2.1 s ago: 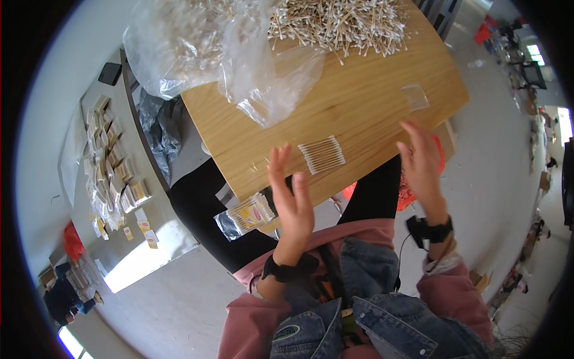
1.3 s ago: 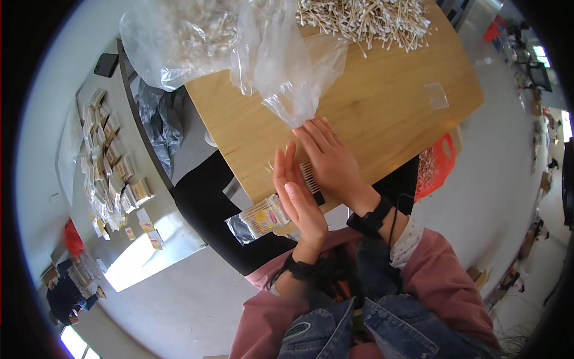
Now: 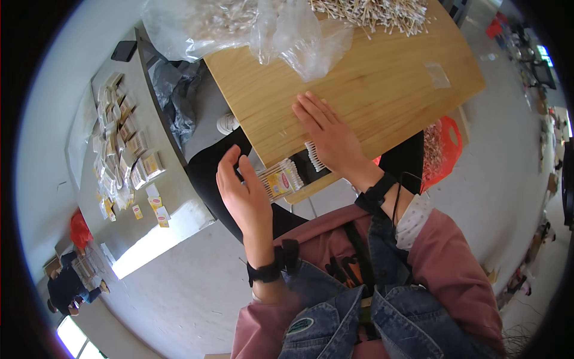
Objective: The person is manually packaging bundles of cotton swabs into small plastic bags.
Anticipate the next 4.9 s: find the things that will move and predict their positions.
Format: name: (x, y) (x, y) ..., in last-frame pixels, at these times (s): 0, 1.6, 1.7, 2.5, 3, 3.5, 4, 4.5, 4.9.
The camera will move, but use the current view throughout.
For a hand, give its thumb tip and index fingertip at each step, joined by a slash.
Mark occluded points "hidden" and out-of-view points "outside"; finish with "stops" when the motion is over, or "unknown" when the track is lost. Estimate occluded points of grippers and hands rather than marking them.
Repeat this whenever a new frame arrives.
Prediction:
small clear swab bag with yellow label: (279, 180) (268, 180) (274, 184) (281, 181) (280, 181) (270, 183) (277, 184) (244, 227) (348, 152)
left hand: (240, 159)/(235, 147) (257, 161)/(255, 164) (257, 163)/(251, 165) (287, 196)/(276, 163) (286, 194)/(277, 162) (287, 193)/(277, 163) (283, 170)/(269, 166) (232, 212)/(231, 210) (347, 159)/(343, 142)
right hand: (311, 130)/(298, 106) (264, 163)/(257, 132) (266, 163)/(261, 130) (298, 158)/(285, 135) (294, 162)/(281, 137) (279, 175)/(270, 142) (307, 193)/(295, 199) (255, 217)/(238, 216) (363, 146)/(344, 136)

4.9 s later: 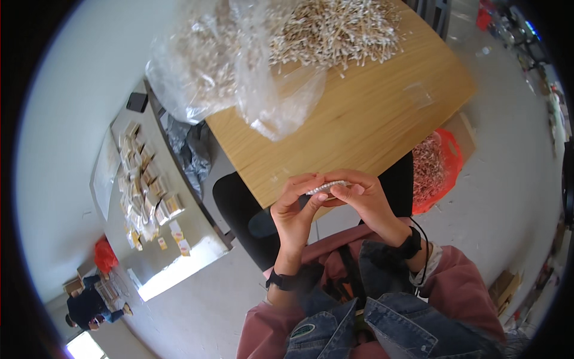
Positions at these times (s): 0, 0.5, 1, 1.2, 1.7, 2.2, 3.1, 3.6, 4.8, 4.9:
small clear swab bag with yellow label: (326, 189) (342, 173) (338, 167) (340, 172) (346, 173) (341, 175) (333, 176) (335, 177) (346, 172) (345, 172)
left hand: (326, 196)/(320, 182) (339, 174)/(337, 166) (339, 175)/(336, 168) (338, 176)/(334, 168) (333, 177)/(339, 166) (341, 184)/(336, 166) (339, 176)/(337, 164) (338, 180)/(334, 166) stops
right hand: (335, 184)/(321, 176) (348, 162)/(335, 161) (344, 159)/(330, 156) (344, 153)/(325, 155) (358, 154)/(328, 162) (343, 172)/(327, 165) (341, 167)/(327, 164) (342, 164)/(326, 163) (345, 180)/(335, 158) (348, 179)/(341, 159)

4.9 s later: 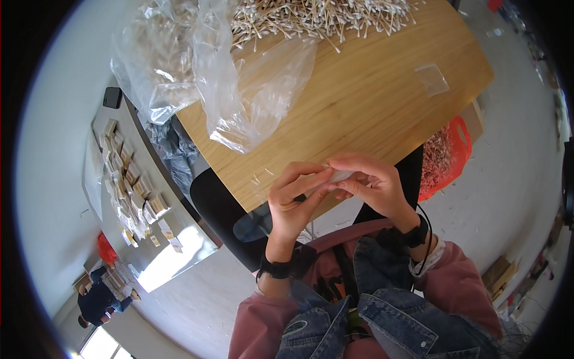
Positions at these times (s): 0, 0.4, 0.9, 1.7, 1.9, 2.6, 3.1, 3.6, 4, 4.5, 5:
small clear swab bag with yellow label: (337, 177) (327, 173) (330, 175) (329, 187) (331, 188) (331, 178) (332, 182) (335, 191) (331, 200) (329, 270) (348, 285)
left hand: (331, 187)/(329, 172) (328, 185)/(328, 175) (326, 187)/(325, 176) (321, 189)/(317, 186) (322, 190)/(318, 187) (324, 181)/(325, 177) (323, 187)/(323, 180) (325, 197)/(324, 189) (325, 198)/(322, 191) (309, 236)/(326, 234) (326, 242)/(345, 245)
right hand: (341, 185)/(332, 162) (342, 176)/(337, 173) (341, 176)/(338, 171) (340, 184)/(343, 181) (343, 187)/(343, 183) (341, 176)/(338, 174) (343, 182)/(341, 180) (347, 190)/(345, 188) (340, 187)/(338, 182) (359, 258)/(341, 213) (338, 306)/(326, 296)

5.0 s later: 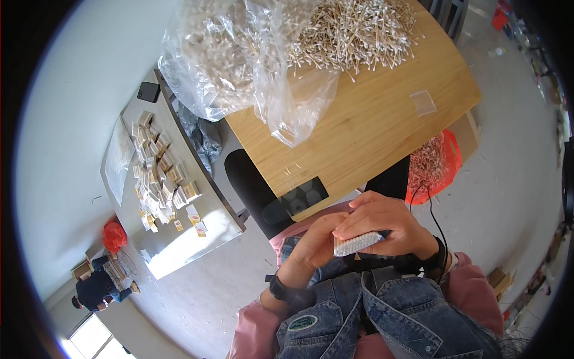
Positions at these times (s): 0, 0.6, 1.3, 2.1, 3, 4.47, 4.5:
small clear swab bag with yellow label: (357, 241) (359, 252) (363, 277) (338, 201) (344, 173) stops
left hand: (341, 216)/(354, 218) (340, 222)/(360, 221) (347, 244)/(356, 247) (316, 201)/(324, 208) (347, 179)/(345, 168) (341, 181)/(337, 169) (339, 181)/(334, 169)
right hand: (352, 251)/(345, 237) (357, 257)/(346, 244) (360, 285)/(354, 277) (354, 211)/(351, 194) (360, 170)/(353, 164) (356, 169)/(353, 164) (356, 169)/(353, 165)

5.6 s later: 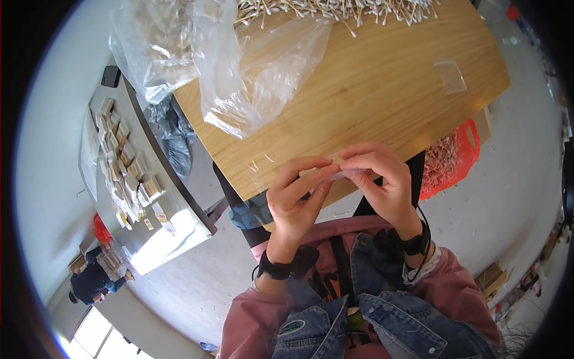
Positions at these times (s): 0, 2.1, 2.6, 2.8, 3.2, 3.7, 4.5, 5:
small clear swab bag with yellow label: (339, 173) (333, 191) (330, 190) (329, 187) (333, 182) (338, 182) (341, 201) (347, 211)
left hand: (329, 180)/(332, 167) (327, 205)/(322, 198) (335, 198)/(321, 180) (335, 193)/(319, 173) (329, 192)/(305, 161) (339, 195)/(316, 171) (344, 209)/(324, 190) (340, 222)/(330, 209)
right hand: (349, 169)/(346, 164) (354, 193)/(350, 183) (352, 186)/(349, 179) (350, 183)/(347, 175) (351, 180)/(347, 169) (371, 162)/(362, 162) (372, 192)/(375, 180) (376, 208)/(379, 204)

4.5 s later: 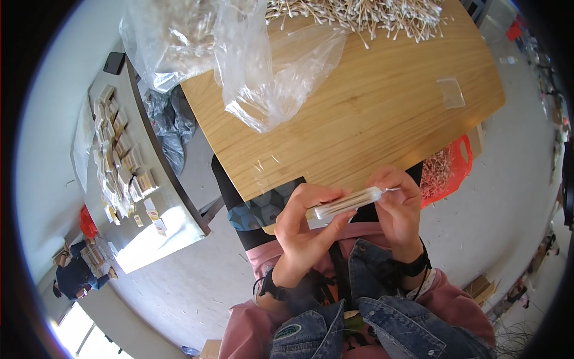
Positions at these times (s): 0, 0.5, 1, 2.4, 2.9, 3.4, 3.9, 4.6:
small clear swab bag with yellow label: (348, 204) (355, 214) (359, 217) (355, 232) (359, 234) (359, 234) (371, 210) (377, 223)
left hand: (349, 212)/(333, 192) (346, 225)/(340, 210) (345, 227)/(341, 214) (369, 230)/(360, 206) (376, 234)/(368, 207) (376, 234)/(368, 207) (362, 224)/(349, 205) (350, 236)/(346, 216)
right hand: (378, 197)/(381, 185) (382, 211)/(385, 208) (379, 230)/(384, 225) (374, 203)/(354, 197) (370, 205)/(353, 200) (372, 205)/(353, 201) (411, 197)/(402, 189) (419, 213)/(412, 206)

